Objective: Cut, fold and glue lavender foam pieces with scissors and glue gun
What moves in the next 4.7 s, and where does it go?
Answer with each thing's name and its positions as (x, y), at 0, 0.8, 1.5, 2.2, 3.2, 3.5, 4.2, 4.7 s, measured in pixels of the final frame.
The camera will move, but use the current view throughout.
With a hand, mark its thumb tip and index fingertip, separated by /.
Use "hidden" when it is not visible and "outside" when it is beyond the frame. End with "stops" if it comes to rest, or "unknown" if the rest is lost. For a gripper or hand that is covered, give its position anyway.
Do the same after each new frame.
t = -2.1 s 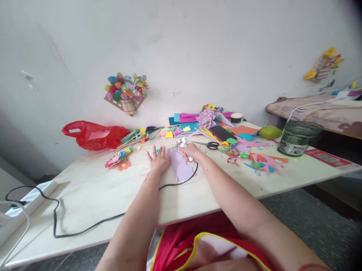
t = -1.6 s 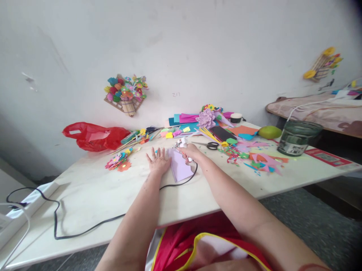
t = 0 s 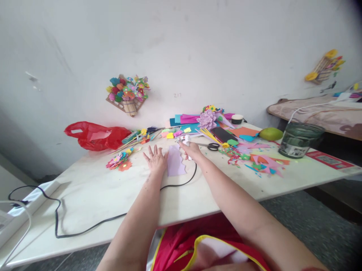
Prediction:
white hot glue gun: (186, 141) (184, 140) (153, 143) (150, 148) stops
lavender foam sheet: (175, 162) (176, 165) (175, 160) (175, 155) (183, 163) (185, 163) (164, 142) (169, 139)
left hand: (167, 153)/(163, 149) (184, 157)/(184, 155) (155, 149)/(155, 151) (147, 153)/(147, 151) unknown
right hand: (179, 142)/(182, 150) (179, 139)/(175, 144) (166, 166)/(166, 160) (166, 173)/(164, 166) (183, 153)/(184, 153) (183, 153)/(183, 153) (187, 144)/(183, 145) (174, 147)/(174, 149)

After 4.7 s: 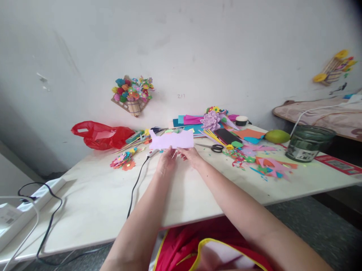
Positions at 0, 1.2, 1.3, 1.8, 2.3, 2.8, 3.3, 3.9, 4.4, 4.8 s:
lavender foam sheet: (173, 140) (178, 139) (179, 139) (182, 139) (184, 138) (174, 140) (168, 142) (164, 143) stops
left hand: (171, 147)/(171, 147) (173, 146)/(175, 148) (171, 146)/(172, 148) (162, 148)/(165, 148) (164, 145)/(168, 147) (171, 146)/(172, 148) (174, 147)/(175, 148) stops
right hand: (177, 148)/(177, 150) (180, 145)/(182, 150) (181, 145)/(182, 149) (182, 144)/(184, 149) (185, 142)/(186, 148) (184, 143)/(187, 147) (182, 144)/(183, 150) (184, 143)/(186, 149) (182, 145)/(184, 151) (181, 146)/(182, 151)

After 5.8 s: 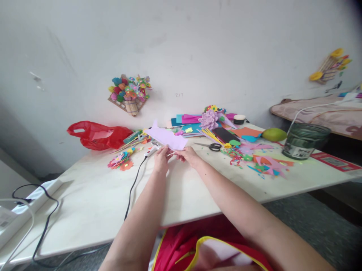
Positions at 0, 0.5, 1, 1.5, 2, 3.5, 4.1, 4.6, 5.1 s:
black-handled scissors: (210, 146) (210, 146) (206, 145) (206, 147) (193, 152) (183, 155) stops
right hand: (175, 151)/(175, 155) (178, 152)/(181, 154) (212, 143)/(212, 142) (210, 147)/(209, 145) (194, 156)/(191, 153) (184, 159)/(187, 162) stops

